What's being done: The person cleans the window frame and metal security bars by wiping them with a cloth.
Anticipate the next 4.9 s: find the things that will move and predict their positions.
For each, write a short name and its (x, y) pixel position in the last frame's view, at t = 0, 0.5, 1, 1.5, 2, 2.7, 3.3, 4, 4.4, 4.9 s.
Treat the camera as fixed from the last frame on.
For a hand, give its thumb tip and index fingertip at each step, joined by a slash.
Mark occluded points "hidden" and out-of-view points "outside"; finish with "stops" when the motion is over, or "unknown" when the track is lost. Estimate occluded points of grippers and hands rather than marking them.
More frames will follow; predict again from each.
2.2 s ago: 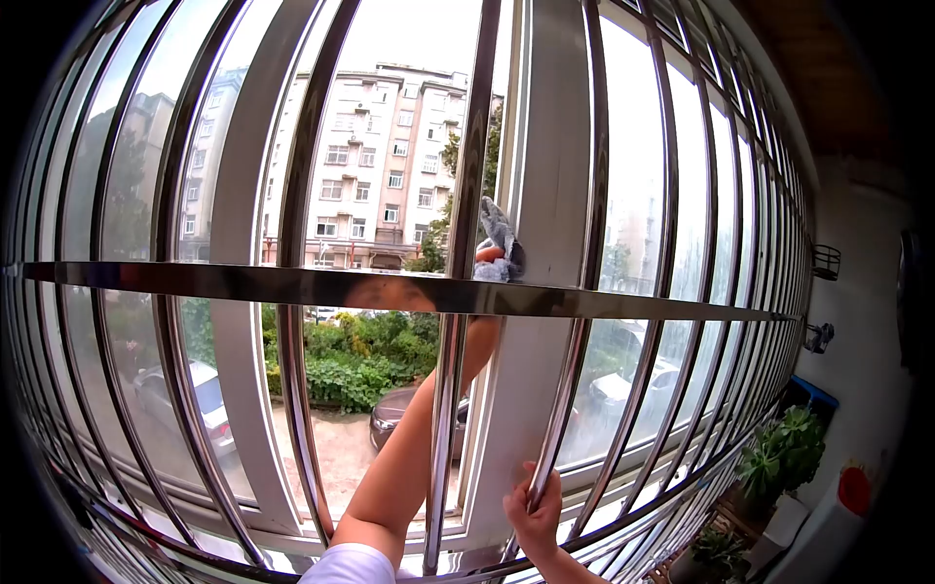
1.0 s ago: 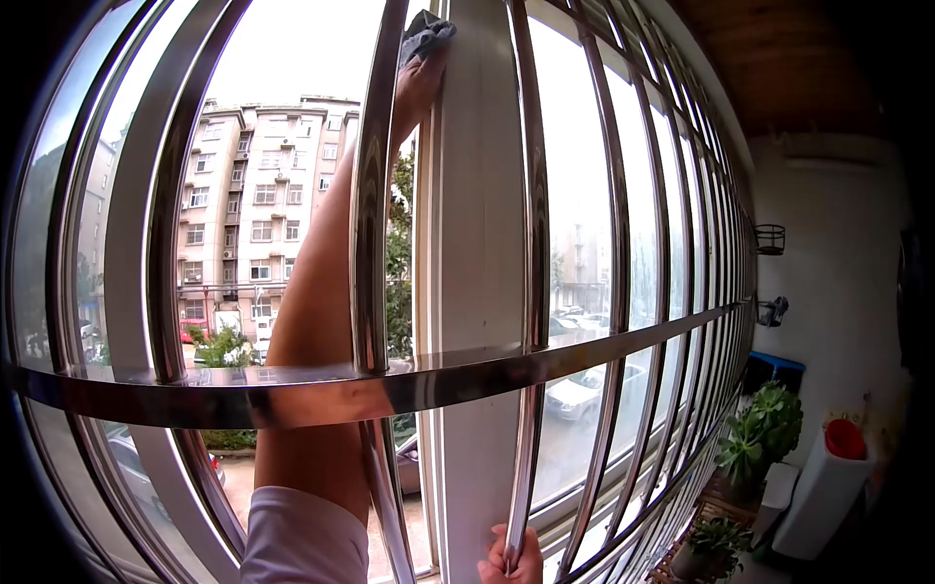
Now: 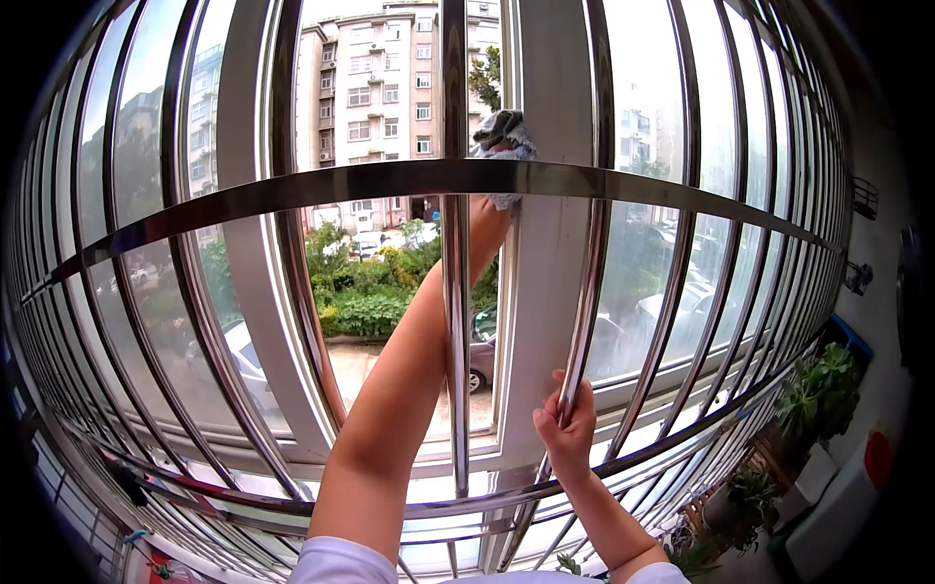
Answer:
gray cleaning cloth: (504, 149) (496, 341) (486, 416) (463, 417) (484, 435) (323, 459) (338, 422) (367, 410) (338, 391) (288, 294)
left hand: (508, 181)/(521, 162) (503, 348)/(504, 321) (491, 424)/(500, 412) (454, 392)/(457, 397) (472, 450)/(489, 436) (298, 463)/(306, 440) (333, 439)/(343, 420) (342, 402)/(341, 388) (299, 380)/(312, 369) (203, 326)/(163, 293)
right hand: (537, 410)/(555, 378) (541, 407)/(559, 368) (540, 406)/(558, 366) (540, 406)/(558, 366) (538, 407)/(554, 366) (538, 406)/(555, 361) (540, 414)/(557, 369) (390, 471)/(380, 434) (331, 389)/(327, 359) (325, 175)/(336, 167)

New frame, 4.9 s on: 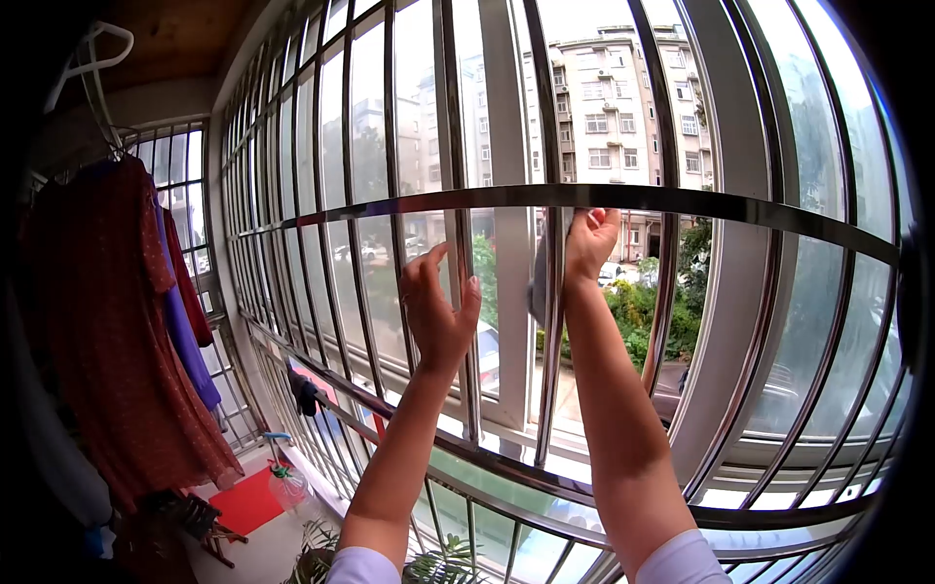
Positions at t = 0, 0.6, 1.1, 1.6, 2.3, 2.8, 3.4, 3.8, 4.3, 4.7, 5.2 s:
gray cleaning cloth: (541, 280) (519, 151) (510, 114) (506, 68) (506, 58) (509, 86) (508, 67) (506, 90) (509, 138) (514, 202) (522, 294)
left hand: (475, 281)/(450, 251) (478, 291)/(457, 266) (477, 294)/(458, 268) stops
right hand: (581, 197)/(589, 193) (533, 96)/(539, 89) (512, 62)/(526, 40) (501, 20)/outside (500, 10)/outside (503, 35)/(512, 1) (494, 13)/outside (493, 35)/(515, 6) (505, 94)/(522, 62) (516, 147)/(524, 114) (528, 243)/(532, 212)

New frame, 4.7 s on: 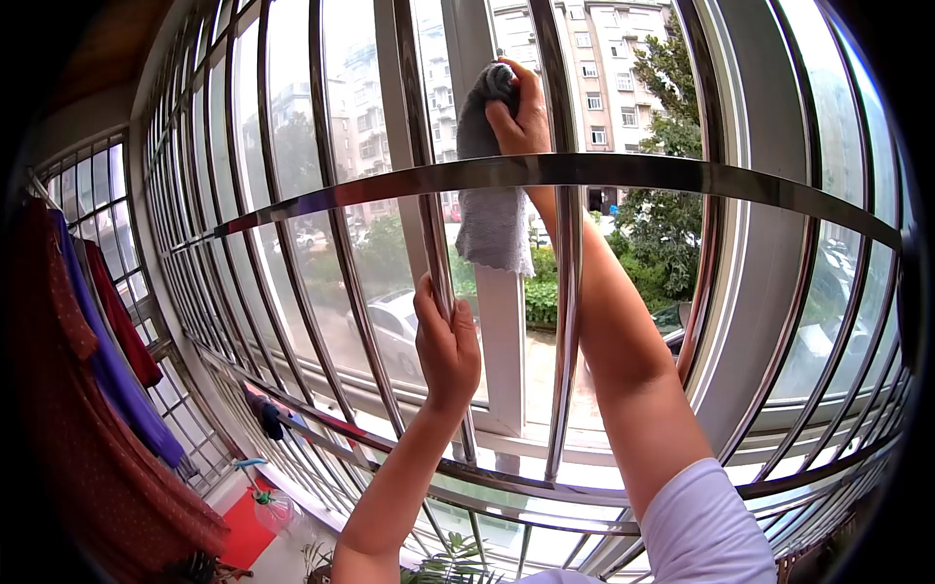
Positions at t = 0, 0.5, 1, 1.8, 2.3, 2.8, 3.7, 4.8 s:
gray cleaning cloth: (492, 175) (511, 291) (523, 376) (526, 415) (519, 418) (569, 360) (541, 387) (522, 408)
sliding window mesh screen: (333, 190) (333, 190) (333, 190) (333, 190) (333, 190) (333, 190) (333, 190) (333, 254)
left hand: (459, 302)/(433, 274) (461, 301)/(435, 273) (456, 293)/(432, 269) (463, 298)/(445, 276) (464, 297)/(444, 282) (526, 397)/(506, 380) (539, 418)/(546, 410) (505, 400)/(476, 371)
right hand: (492, 104)/(501, 62) (514, 225)/(516, 187) (525, 336)/(525, 304) (526, 407)/(526, 394) (528, 403)/(526, 395) (572, 347)/(574, 337) (628, 515)/(624, 514) (646, 475)/(649, 451)

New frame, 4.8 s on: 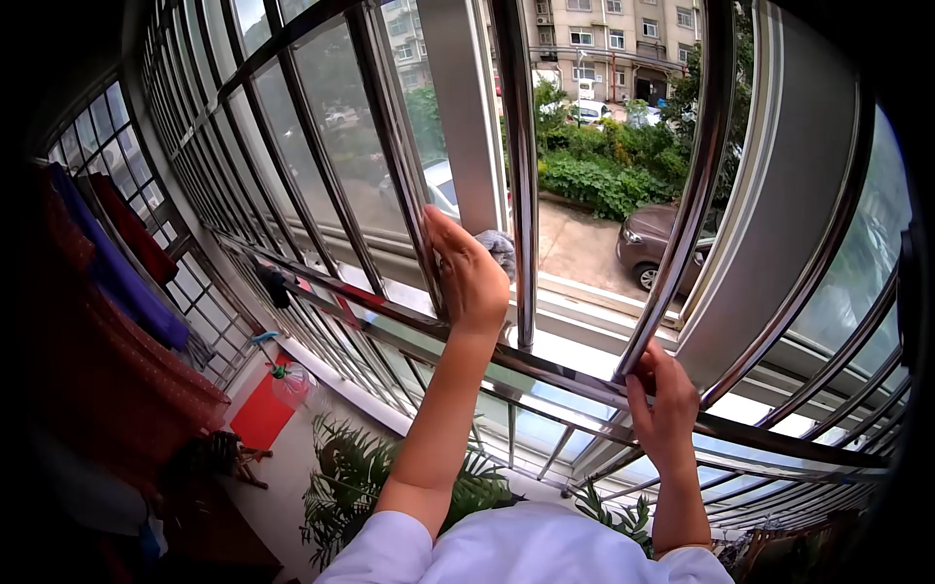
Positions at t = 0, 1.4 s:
gray cleaning cloth: (495, 255) (487, 314)
sliding window mesh screen: (321, 109) (391, 80)
left hand: (478, 245)/(439, 205) (477, 284)/(504, 246)

